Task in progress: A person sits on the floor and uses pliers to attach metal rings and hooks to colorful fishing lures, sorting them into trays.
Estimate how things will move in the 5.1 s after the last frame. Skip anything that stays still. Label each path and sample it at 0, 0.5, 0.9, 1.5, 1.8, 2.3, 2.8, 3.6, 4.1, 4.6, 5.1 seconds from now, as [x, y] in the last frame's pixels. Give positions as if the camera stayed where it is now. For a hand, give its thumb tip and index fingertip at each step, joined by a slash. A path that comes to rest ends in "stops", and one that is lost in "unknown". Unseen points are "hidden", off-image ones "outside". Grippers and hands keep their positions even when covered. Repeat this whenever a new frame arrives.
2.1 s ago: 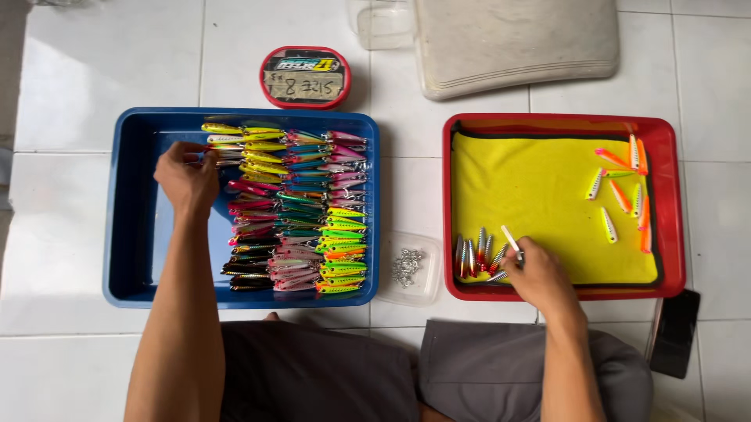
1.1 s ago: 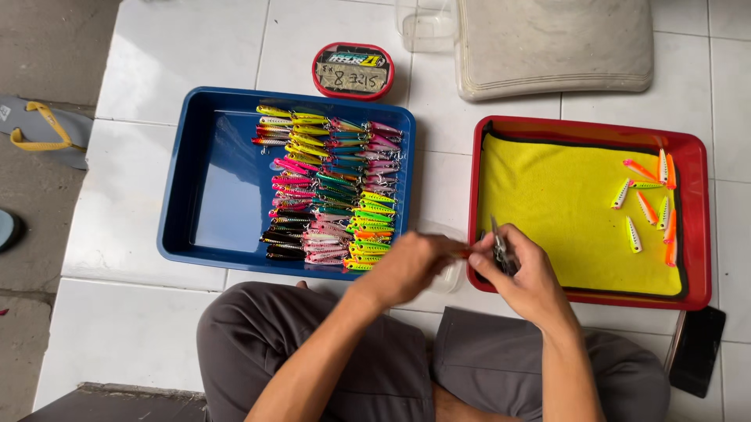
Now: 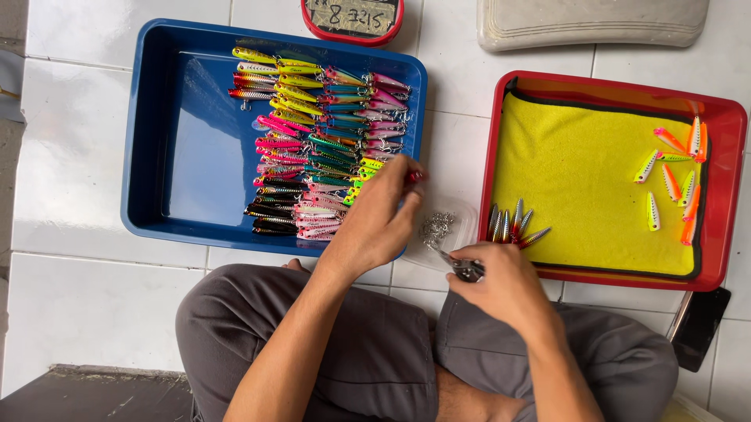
metal pliers with black handles: [462, 267] [501, 271] [478, 247] [513, 222] [515, 236] [521, 248] [470, 244] [474, 246] [498, 232] [483, 233] [462, 240]
silver lure with red head: [414, 176] [442, 222] [424, 198] [435, 208] [442, 211] [446, 217] [441, 204] [445, 203] [459, 224] [455, 213] [453, 209]
small metal split ring: [432, 245] [466, 246] [458, 215] [476, 223] [484, 227] [484, 227] [476, 209] [481, 210] [507, 185] [490, 194] [460, 204]
left hand: [415, 196]/[426, 183] [475, 240]/[483, 240] [452, 219]/[456, 187] [470, 239]/[465, 209] [481, 237]/[481, 224] [485, 235]/[482, 236] [475, 216]/[478, 216] [474, 214]/[486, 207] [475, 241]/[475, 226] [453, 224]/[471, 207] [458, 216]/[460, 207]
right hand: [451, 279]/[452, 263] [493, 294]/[484, 267] [474, 260]/[460, 243] [484, 229]/[507, 208] [488, 232]/[508, 221] [492, 227]/[506, 227] [481, 247]/[442, 251] [489, 243]/[453, 262] [514, 216]/[482, 234] [497, 223]/[467, 243] [470, 232]/[449, 257]

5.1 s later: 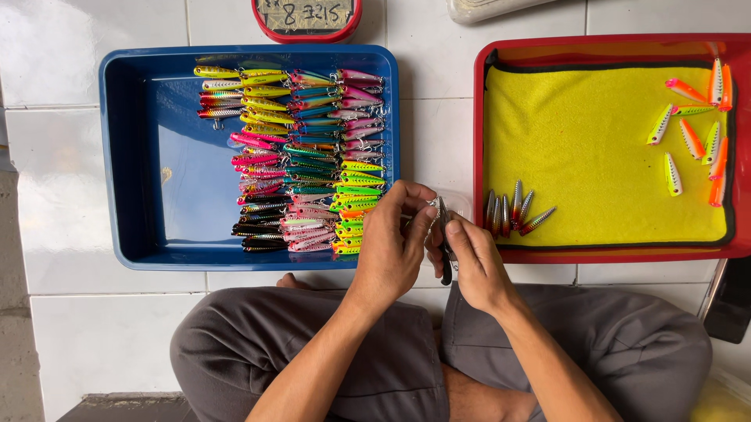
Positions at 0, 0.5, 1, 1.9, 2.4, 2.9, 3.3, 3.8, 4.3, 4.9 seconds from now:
metal pliers with black handles: [446, 237] [445, 238] [458, 250] [441, 216] [440, 216] [445, 219] [453, 244] [431, 215] [469, 229] [474, 227]
silver lure with red head: [429, 207] hidden hidden hidden hidden hidden hidden hidden hidden [406, 205]
left hand: [435, 214]/[436, 204] [425, 212]/[428, 210] [426, 214]/[432, 213] [425, 214]/[430, 199] [426, 213]/[434, 190] [428, 215]/[429, 214] [426, 216]/[426, 213] [421, 218]/[418, 209] [387, 204]/[392, 198] [415, 225]/[417, 206]
right hand: [453, 228]/[435, 256] [451, 226]/[436, 258] [458, 227]/[448, 257] [443, 224]/[443, 240] [446, 221]/[441, 239] [450, 223]/[450, 260] [456, 223]/[438, 259] [441, 225]/[430, 246] [472, 216]/[444, 231] [477, 224]/[442, 219]

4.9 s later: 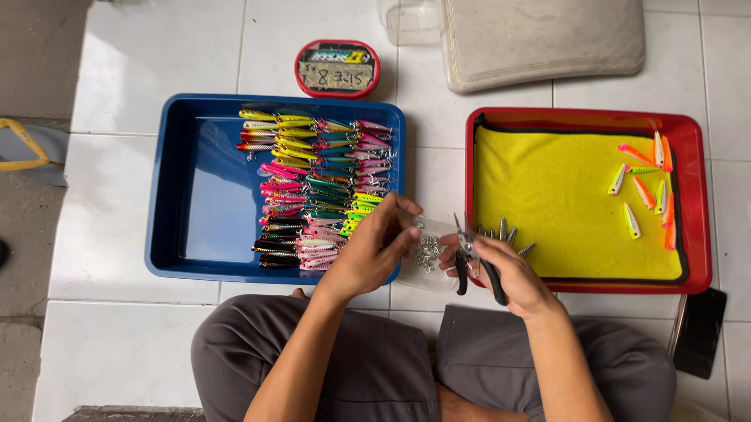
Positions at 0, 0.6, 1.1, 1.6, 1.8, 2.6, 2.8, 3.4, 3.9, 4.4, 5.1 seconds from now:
metal pliers with black handles: [468, 250] [445, 279] [448, 287] [474, 294] [478, 289] [486, 282] [484, 281] [488, 281] [469, 269] [494, 240] [476, 240]
silver lure with red head: [413, 223] hidden hidden [419, 255] [423, 254] [423, 247] [422, 249] [423, 249] [415, 239] [423, 247] [419, 237]
small metal split ring: hidden hidden [430, 273] [434, 273] [438, 267] [452, 259] [450, 258] [458, 257] [450, 245] [459, 252] [443, 237]
left hand: [420, 239]/[422, 225] [404, 257]/[391, 248] [400, 255]/[396, 241] [421, 269]/[435, 242] [430, 270]/[450, 244] [446, 261]/[452, 246] [441, 268]/[449, 242] [450, 267]/[463, 226] [445, 255]/[444, 218] [454, 257]/[458, 231] [438, 244]/[429, 210]
right hand: [470, 246]/[441, 243] [450, 303]/[463, 298] [449, 302]/[455, 295] [473, 293]/[459, 312] [483, 283]/[468, 309] [494, 277]/[480, 303] [491, 276]/[477, 302] [494, 276]/[473, 295] [478, 284]/[460, 290] [467, 246]/[478, 246] [448, 249]/[460, 241]

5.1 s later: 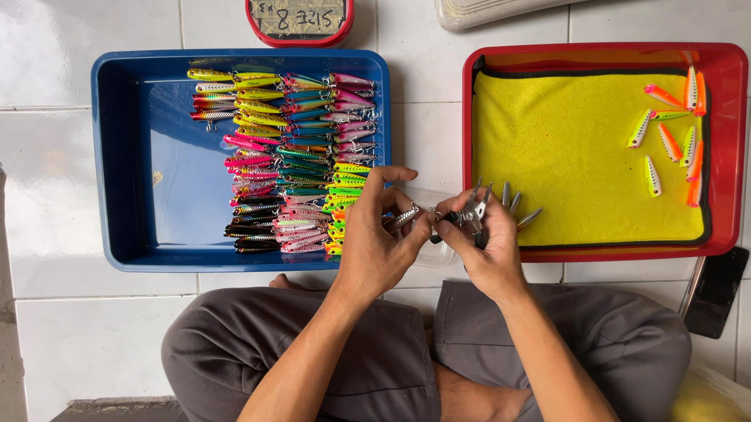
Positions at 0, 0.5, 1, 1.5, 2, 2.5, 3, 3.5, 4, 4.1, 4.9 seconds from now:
metal pliers with black handles: [472, 216] [476, 219] [483, 228] [484, 219] [474, 218] [429, 234] [429, 236] [434, 241] [440, 230] [434, 231] [429, 240]
silver lure with red head: [404, 218] [406, 223] [405, 226] [409, 227] [398, 222] [380, 213] [382, 212] [393, 217] [399, 201] [398, 198] [408, 198]
small metal split ring: hidden hidden hidden hidden hidden [379, 195] [381, 194] hidden hidden hidden [406, 176]
small metal split ring: [433, 216] [445, 223] [450, 235] [451, 224] [437, 212] [417, 197] [420, 198] [429, 203] [436, 190] [429, 190] [421, 206]
left hand: [426, 225]/[415, 185] [445, 237]/[445, 187] [453, 248]/[447, 192] [448, 234]/[419, 189] [436, 221]/[402, 183] [417, 205]/[383, 186] [417, 206]/[387, 190] [414, 203]/[385, 182] [401, 229]/[394, 174] [407, 222]/[395, 185] [417, 220]/[418, 207]
right hand: [439, 227]/[453, 217] [446, 236]/[461, 224] [452, 252]/[463, 233] [454, 234]/[466, 222] [485, 218]/[451, 223] [436, 239]/[410, 259] [437, 237]/[409, 252] [437, 234]/[416, 259] [448, 220]/[428, 245] [442, 223]/[422, 250] [435, 234]/[416, 263]

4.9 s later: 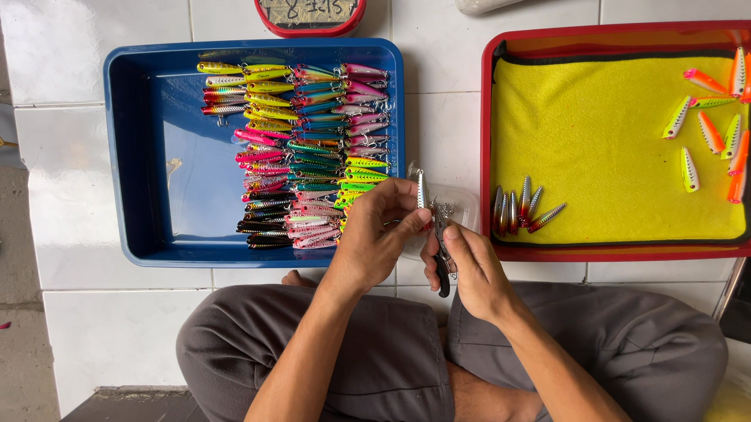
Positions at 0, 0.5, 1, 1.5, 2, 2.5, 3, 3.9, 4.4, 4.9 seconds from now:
metal pliers with black handles: [442, 238] [442, 238] [447, 233] [456, 244] [450, 222] [447, 218] [447, 217] [448, 224] [456, 220] [455, 221]
silver lure with red head: [421, 195] [424, 198] [422, 197] [424, 196] [424, 198] [424, 193] [424, 191] [358, 157] [213, 122] [224, 113]
left hand: [430, 218]/[431, 204] [441, 228]/[441, 212] [433, 222]/[434, 202] [434, 220]/[438, 200] [430, 222]/[433, 199] [428, 217]/[432, 194] [430, 214]/[433, 192] [351, 198]/[335, 165] [209, 130]/[210, 122] [213, 125]/[193, 97]
right hand: [449, 233]/[429, 262] [448, 233]/[429, 262] [452, 229]/[438, 263] [459, 226]/[443, 265] [449, 226]/[447, 247] [450, 226]/[448, 241] [452, 222]/[450, 241] [449, 216]/[435, 244] [458, 212]/[445, 233] [456, 214]/[443, 235]

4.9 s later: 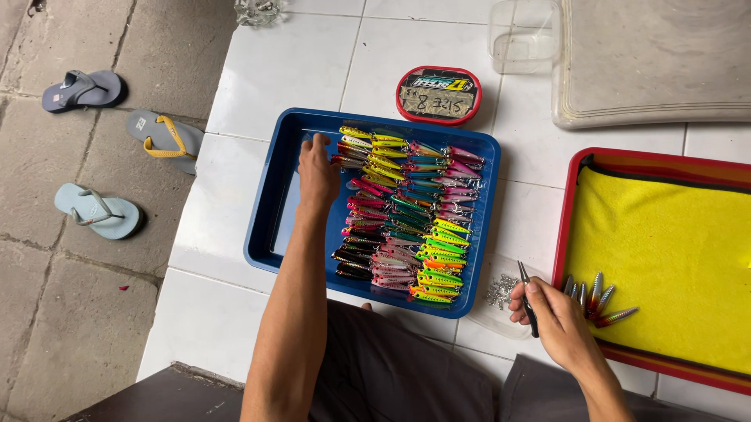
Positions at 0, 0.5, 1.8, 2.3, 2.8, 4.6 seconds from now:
metal pliers with black handles: [528, 297] [525, 297] [671, 311] [684, 300] [632, 288] [668, 286]
silver lure with red head: [615, 318] [615, 318] [615, 318] [615, 318] [616, 309] [621, 272]
right hand: [531, 290]/[514, 308] [528, 290]/[511, 307] [698, 296]/[659, 299] [698, 291]/[667, 298] [622, 323]/[619, 302] [622, 290]/[632, 290]

